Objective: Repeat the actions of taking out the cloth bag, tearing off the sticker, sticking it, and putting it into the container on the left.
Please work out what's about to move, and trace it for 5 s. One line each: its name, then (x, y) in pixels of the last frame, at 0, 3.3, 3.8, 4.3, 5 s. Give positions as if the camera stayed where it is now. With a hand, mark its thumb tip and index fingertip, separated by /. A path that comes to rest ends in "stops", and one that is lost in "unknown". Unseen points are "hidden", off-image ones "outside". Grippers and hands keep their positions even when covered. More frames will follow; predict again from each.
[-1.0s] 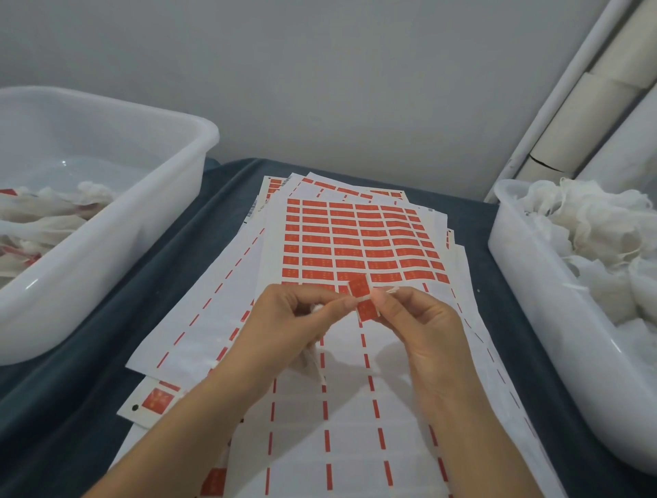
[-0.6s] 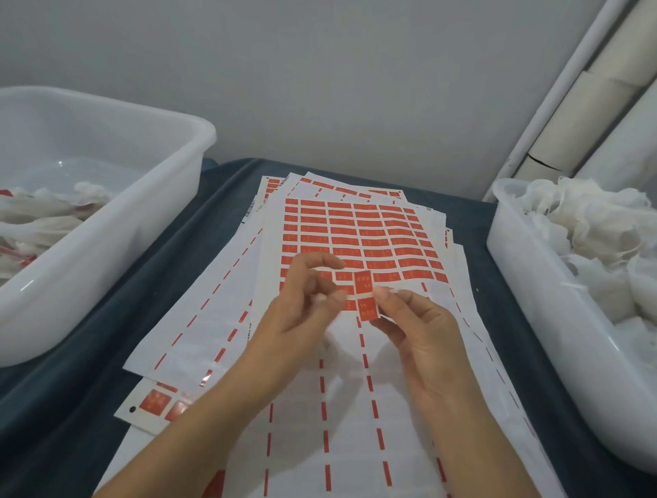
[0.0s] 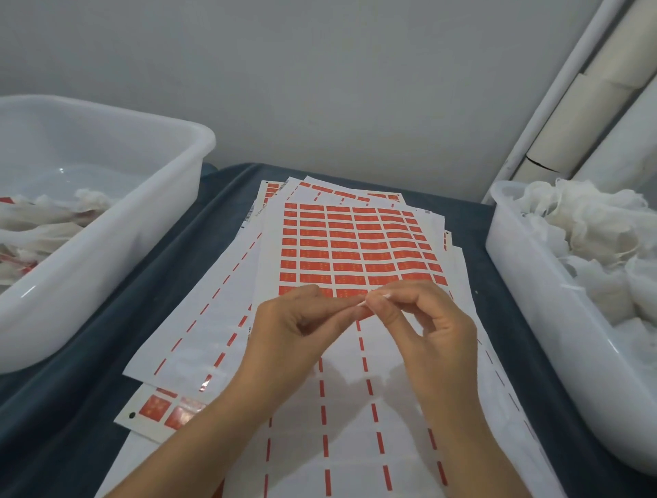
red sticker label: (364, 305) (133, 175) stops
small white cloth bag: hidden hidden (647, 334) (632, 260) (345, 350)
right hand: (374, 296)/(376, 296) (640, 307)/(642, 333) (641, 313)/(637, 321) outside (412, 281)/(397, 259)

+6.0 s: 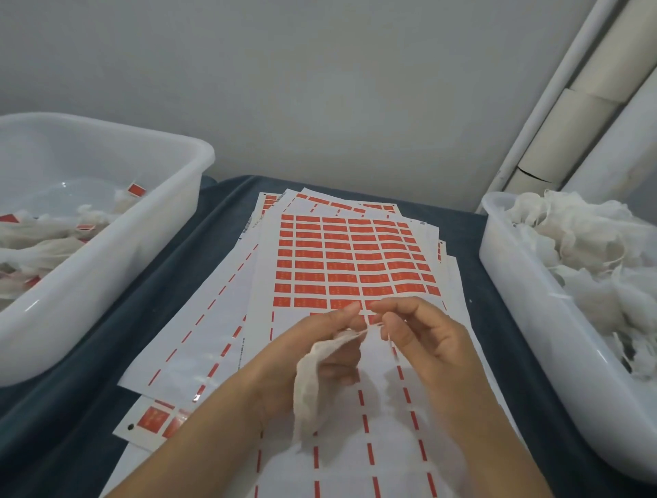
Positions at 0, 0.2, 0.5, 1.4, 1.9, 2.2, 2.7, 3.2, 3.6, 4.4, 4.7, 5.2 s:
small white cloth bag: (311, 378) (298, 373) (324, 381) (382, 356) (288, 275) (330, 306) (372, 381) (373, 383) (360, 356) (383, 364) (389, 374) (383, 362)
left hand: (355, 317)/(346, 338) (368, 323)/(358, 344) (385, 327)/(381, 356) (356, 287)/(375, 340) (305, 271)/(327, 270) (321, 287)/(329, 318) (384, 354)/(374, 386) (386, 361)/(382, 396) (363, 320)/(365, 365) (366, 322)/(364, 324) (360, 313)/(345, 301) (361, 303)/(362, 314)
right hand: (386, 321)/(373, 311) (367, 349)/(359, 313) (376, 323)/(371, 314) (436, 298)/(419, 301) (360, 336)/(353, 332) (370, 320)/(375, 323) (359, 329)/(359, 327) (366, 344)/(357, 339) (340, 372)/(335, 318) (372, 326)/(357, 320) (357, 325)/(348, 322) (375, 318)/(359, 318)

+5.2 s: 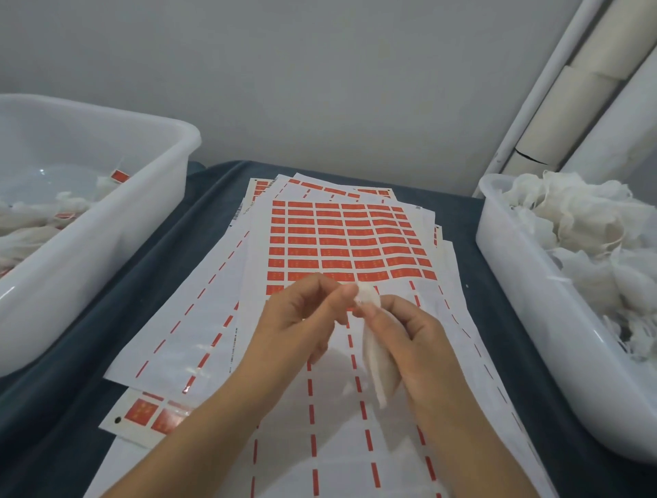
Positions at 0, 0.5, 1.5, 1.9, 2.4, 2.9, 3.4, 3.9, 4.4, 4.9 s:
small white cloth bag: (378, 349) (373, 349) (384, 342) (400, 351) hidden hidden hidden hidden hidden (402, 361)
red sticker label: (322, 306) (322, 306) (322, 306) (322, 306) (358, 302) (360, 305) (361, 308) (361, 308) (362, 309) (381, 296)
sheet of red stickers: (348, 305) (348, 305) (348, 305) (365, 312) (361, 308) (362, 313) (363, 316) (360, 318) (360, 318) (363, 311)
left hand: (355, 289)/(356, 300) (330, 275)/(336, 289) (277, 269)/(261, 248) (322, 309)/(310, 297) (333, 313)/(334, 289) (346, 316)/(347, 281) (345, 310)/(329, 280) (349, 312)/(337, 275) (342, 307)/(332, 275) (319, 299)/(317, 274)
right hand: (369, 304)/(353, 304) (373, 303)/(357, 290) (395, 283)/(383, 294) (404, 281)/(413, 272) (348, 317)/(355, 294) (353, 321)/(353, 299) (359, 320)/(355, 301) (351, 321)/(353, 302) (359, 324)/(353, 305) (392, 291)/(391, 293)

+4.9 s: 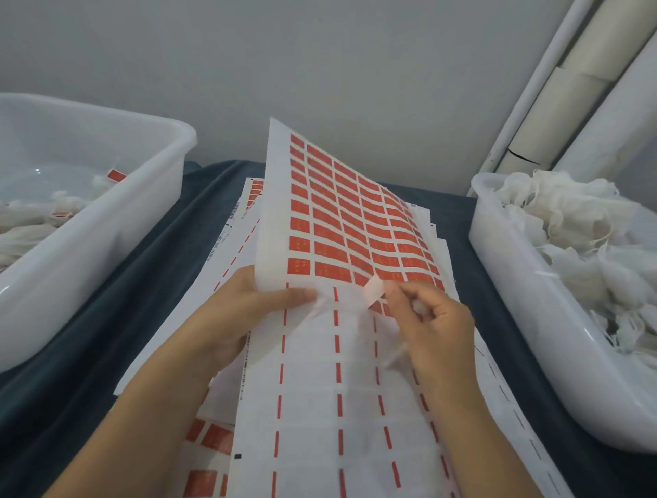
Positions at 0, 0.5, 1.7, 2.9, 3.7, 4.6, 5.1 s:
small white cloth bag: (395, 354) (372, 350) (293, 344) (299, 353) stops
red sticker label: (374, 291) (370, 283) (401, 273) (354, 293) (361, 300) stops
sheet of red stickers: (357, 306) (330, 306) stops
left hand: (314, 294)/(312, 270) (379, 324)/(367, 280) (326, 279)/(339, 291) (352, 286)/(358, 284) (358, 293)/(361, 307) (351, 296)/(358, 297) (353, 297)/(359, 303)
right hand: (385, 285)/(384, 288) (389, 281)/(380, 265) (419, 271)/(405, 268) (360, 302)/(349, 290) (370, 297)/(360, 300) (376, 294)/(355, 282) (374, 295)/(369, 295)

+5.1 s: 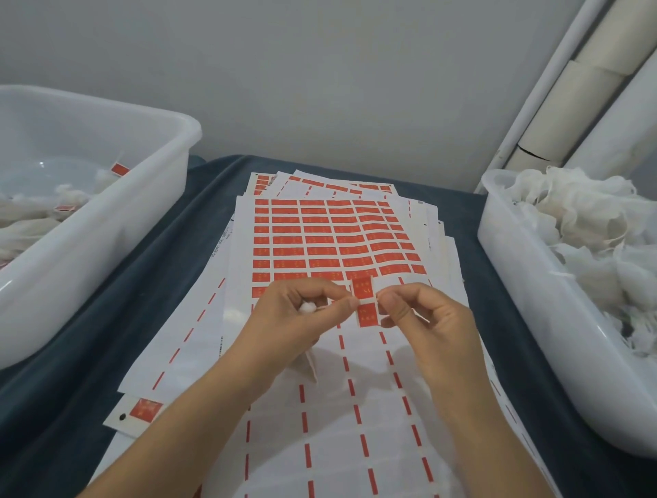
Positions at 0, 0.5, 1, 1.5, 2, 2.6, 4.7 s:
small white cloth bag: (307, 357) (307, 359) (321, 317) (318, 347) (315, 378) (320, 387) hidden
red sticker label: (365, 301) (369, 305) (375, 298) (372, 310) (359, 286) (368, 290) hidden
left hand: (362, 296)/(368, 302) (369, 300)/(373, 310) (379, 323)/(374, 283) (368, 324)/(374, 306) (347, 284)/(360, 287) (355, 292)/(368, 287) unknown
right hand: (384, 294)/(379, 294) (375, 302)/(367, 292) (388, 292)/(381, 293) (369, 310)/(376, 311) (377, 293)/(370, 277) (381, 297)/(375, 283) unknown

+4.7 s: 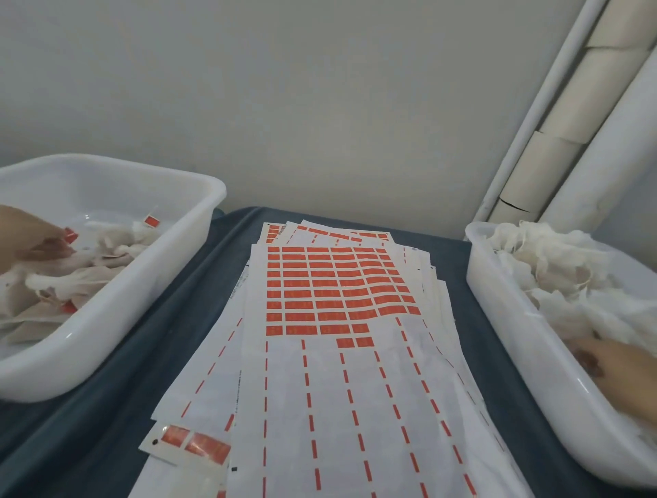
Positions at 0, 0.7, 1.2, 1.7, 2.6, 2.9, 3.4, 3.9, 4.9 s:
small white cloth bag: hidden (551, 302) (492, 271) (337, 332) (342, 353) (355, 338) (299, 306) (361, 365) (364, 354)

